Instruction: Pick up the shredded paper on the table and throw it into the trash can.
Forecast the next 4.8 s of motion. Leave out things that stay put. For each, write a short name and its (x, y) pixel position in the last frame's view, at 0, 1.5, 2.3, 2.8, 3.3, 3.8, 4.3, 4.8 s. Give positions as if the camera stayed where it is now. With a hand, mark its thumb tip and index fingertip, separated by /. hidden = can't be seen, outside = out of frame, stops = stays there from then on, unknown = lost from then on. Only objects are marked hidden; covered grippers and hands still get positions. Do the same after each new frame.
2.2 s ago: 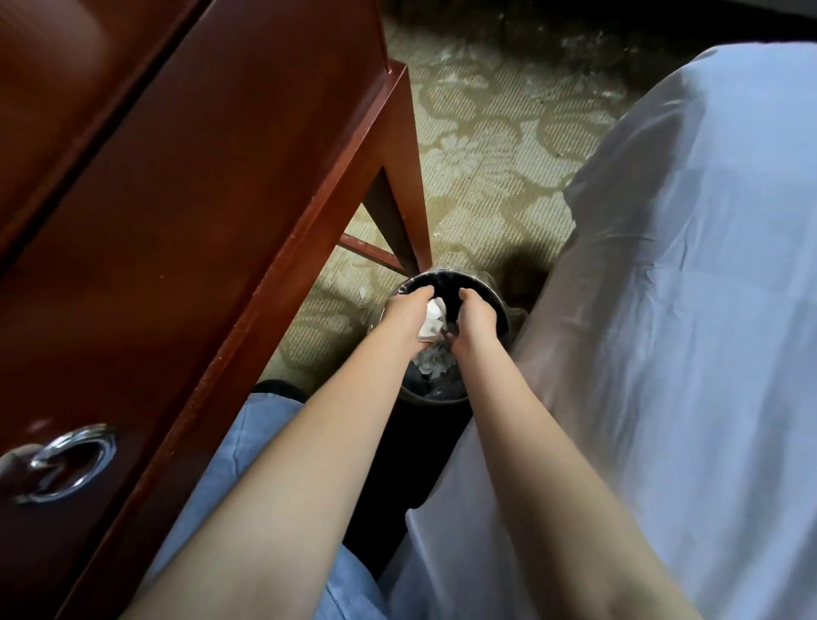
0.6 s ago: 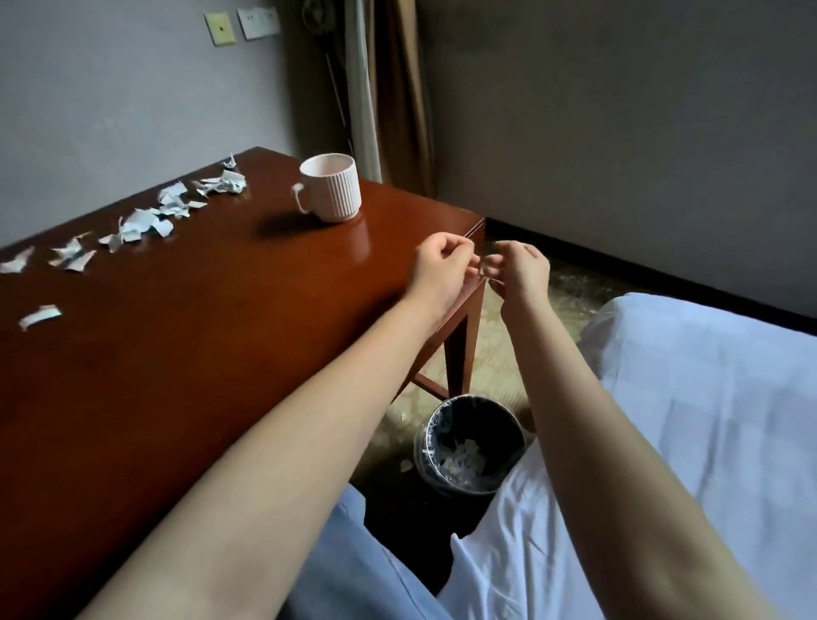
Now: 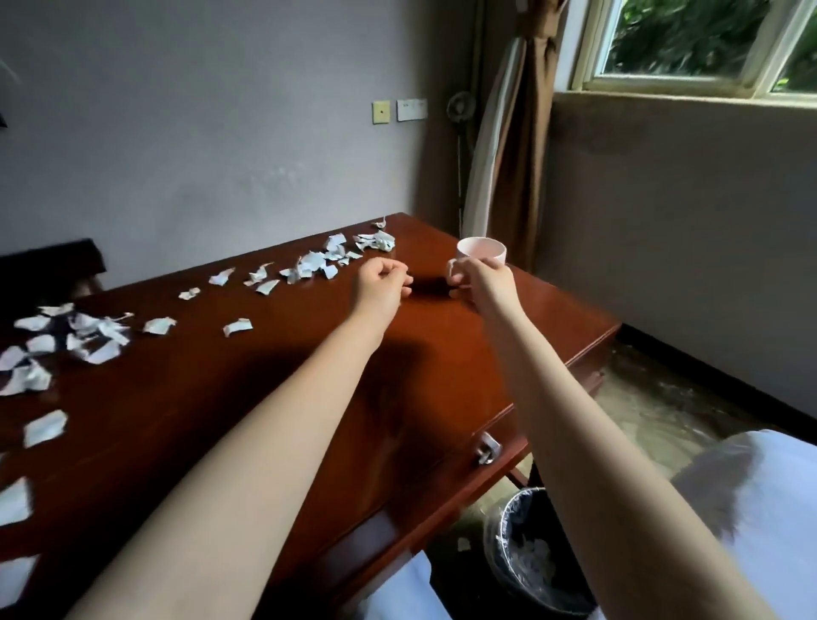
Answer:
handful of white paper scraps: hidden outside outside outside outside outside outside (153, 396)
handful of white paper scraps: hidden (20, 473) (37, 449) (48, 433) (14, 551) outside (16, 462) (287, 378)
left hand: (399, 268)/(408, 270) outside outside outside outside outside outside (200, 373)/(189, 394)
right hand: (463, 269)/(456, 265) outside outside (22, 434)/(42, 442) outside outside outside/(3, 489) (261, 373)/(279, 373)

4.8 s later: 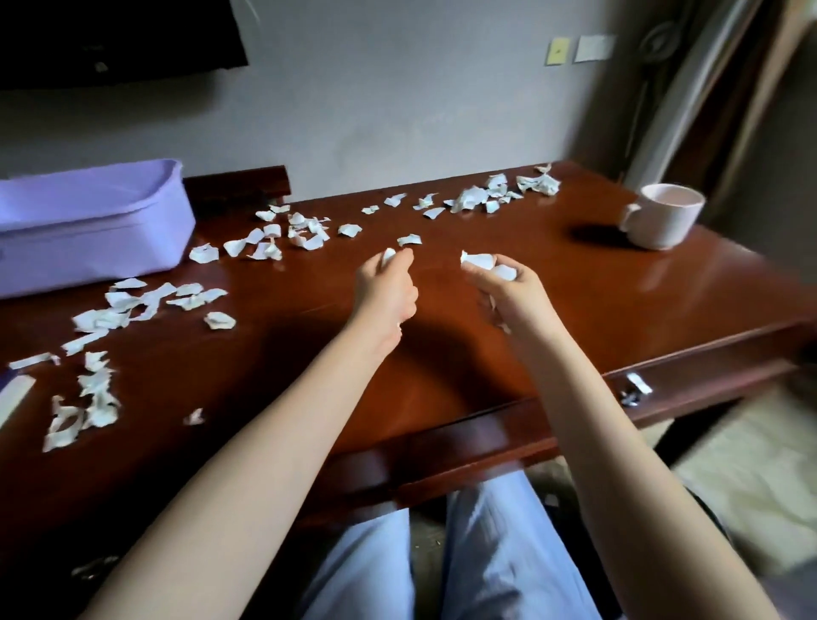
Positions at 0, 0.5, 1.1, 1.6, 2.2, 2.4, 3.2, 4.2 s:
handful of white paper scraps: (388, 258) (699, 328) (745, 423) (686, 474) (683, 501) (678, 517) (683, 513) hidden
handful of white paper scraps: (488, 266) (800, 357) (792, 482) (691, 513) (675, 535) (681, 530) (666, 530) hidden
left hand: (409, 256)/(404, 267) (712, 333)/(682, 343) (754, 437)/(733, 432) (714, 450)/(705, 459) (690, 470)/(688, 488) (688, 477)/(674, 490) (713, 462)/(718, 469) (683, 255)/(698, 254)
right hand: (458, 263)/(469, 268) (742, 337)/(758, 353) (758, 465)/(770, 481) (681, 517)/(694, 519) (707, 524)/(681, 519) (713, 530)/(679, 532) (711, 494)/(704, 488) (731, 294)/(729, 279)

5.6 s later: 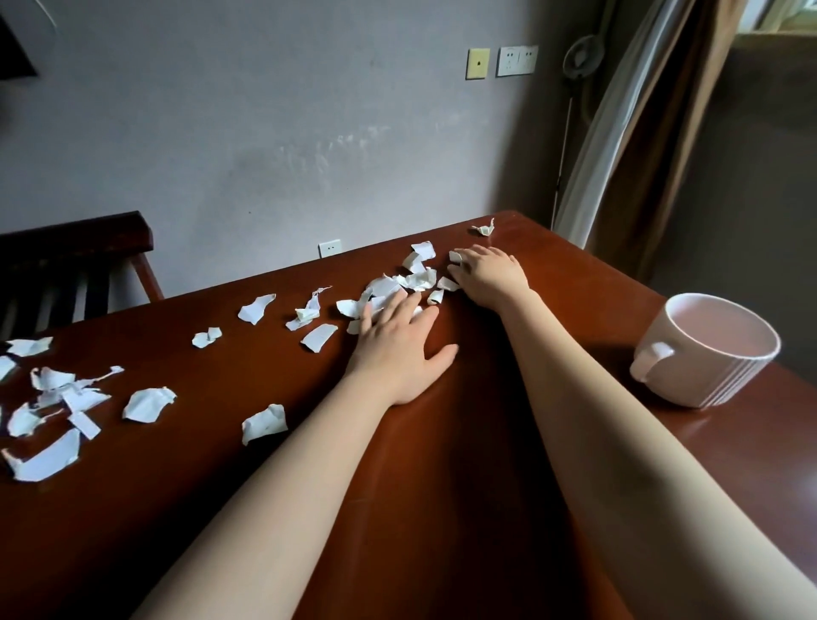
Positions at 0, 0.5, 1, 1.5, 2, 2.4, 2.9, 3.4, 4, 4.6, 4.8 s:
handful of white paper scraps: (380, 298) (388, 296) (407, 310) (401, 316) (399, 322) (418, 386) (578, 571) outside outside outside outside
handful of white paper scraps: (456, 265) (475, 300) (473, 298) (486, 288) (506, 307) (562, 385) outside outside outside outside outside
left hand: (452, 339)/(435, 299) (424, 304)/(373, 263) (413, 303)/(398, 306) (415, 303)/(396, 307) (417, 295)/(400, 316) (435, 347)/(418, 397) (622, 510)/(600, 619) outside outside outside outside
right hand: (451, 263)/(455, 250) (474, 308)/(473, 296) (472, 299)/(477, 289) (480, 289)/(490, 300) (481, 299)/(497, 320) (525, 358)/(526, 401) outside outside outside outside outside

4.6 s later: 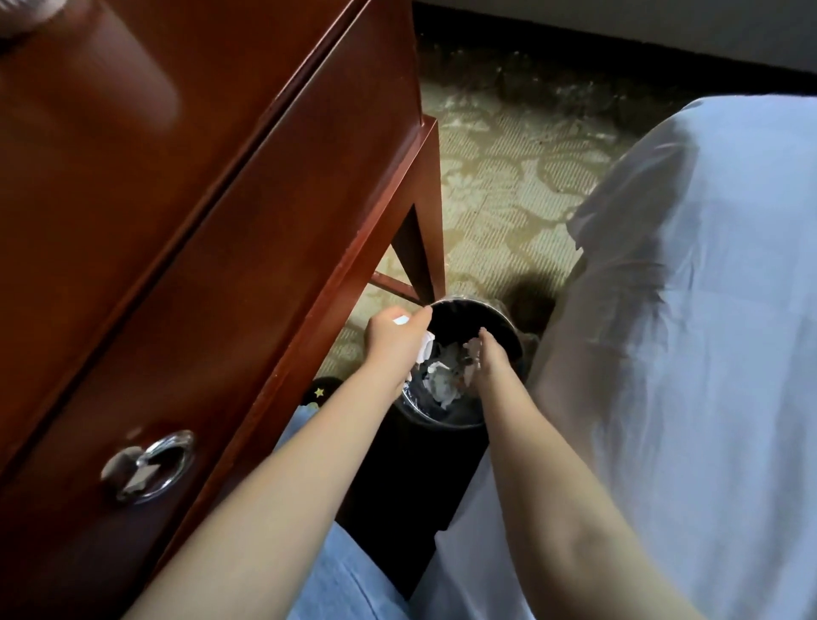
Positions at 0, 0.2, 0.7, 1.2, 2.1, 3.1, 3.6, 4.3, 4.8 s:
handful of white paper scraps: (419, 339) (425, 347) (460, 359) (445, 381) (445, 381) hidden hidden hidden hidden
handful of white paper scraps: (471, 354) (464, 375) (457, 382) (450, 389) (450, 389) hidden hidden hidden hidden
left hand: (423, 305)/(414, 328) (427, 318)/(411, 332) (468, 312)/(457, 330) (438, 328)/(444, 333) (342, 179)/(343, 186) outside outside outside outside
right hand: (473, 326)/(458, 343) (481, 324)/(464, 343) (482, 334)/(469, 340) (471, 341)/(459, 341) (457, 180)/(440, 171) outside outside outside outside

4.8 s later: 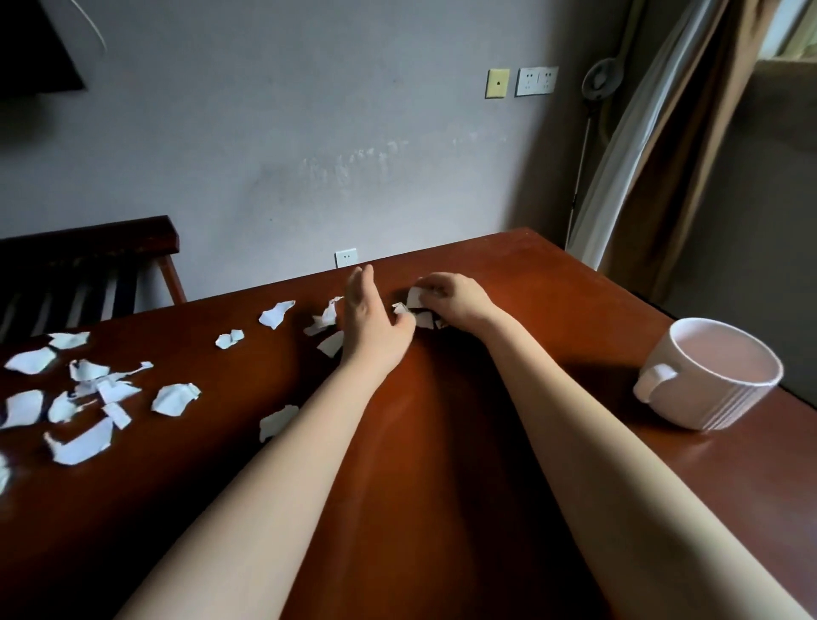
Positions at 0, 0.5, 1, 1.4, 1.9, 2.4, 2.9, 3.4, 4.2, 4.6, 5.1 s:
handful of white paper scraps: (323, 321) (326, 320) (338, 321) (340, 349) (368, 360) (544, 530) outside outside outside outside outside
handful of white paper scraps: (419, 306) (379, 321) (390, 316) (423, 298) (479, 322) (736, 575) outside outside outside outside outside
left hand: (400, 307)/(365, 262) (358, 329)/(315, 274) (357, 317)/(348, 295) (338, 297)/(325, 311) (367, 291)/(358, 311) (515, 425)/(521, 487) outside outside outside outside outside
right hand: (425, 294)/(415, 282) (373, 327)/(387, 314) (396, 314)/(405, 313) (430, 276)/(438, 309) (487, 289)/(480, 330) (709, 459)/(679, 533) outside outside outside outside outside

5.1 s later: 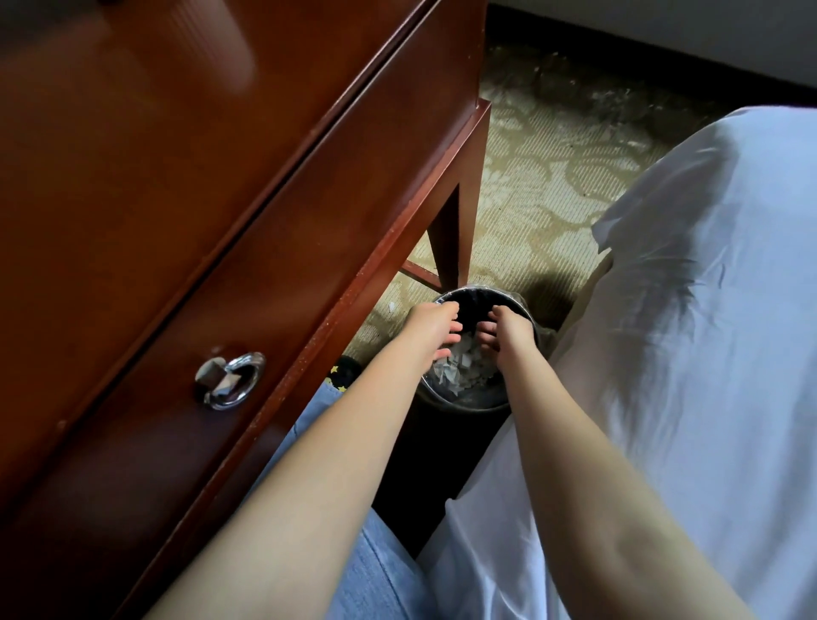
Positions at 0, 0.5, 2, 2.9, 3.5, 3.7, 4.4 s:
left hand: (454, 306)/(459, 315) (455, 233)/(466, 239) outside outside outside outside outside
right hand: (494, 311)/(483, 316) (513, 231)/(509, 228) outside outside outside outside outside

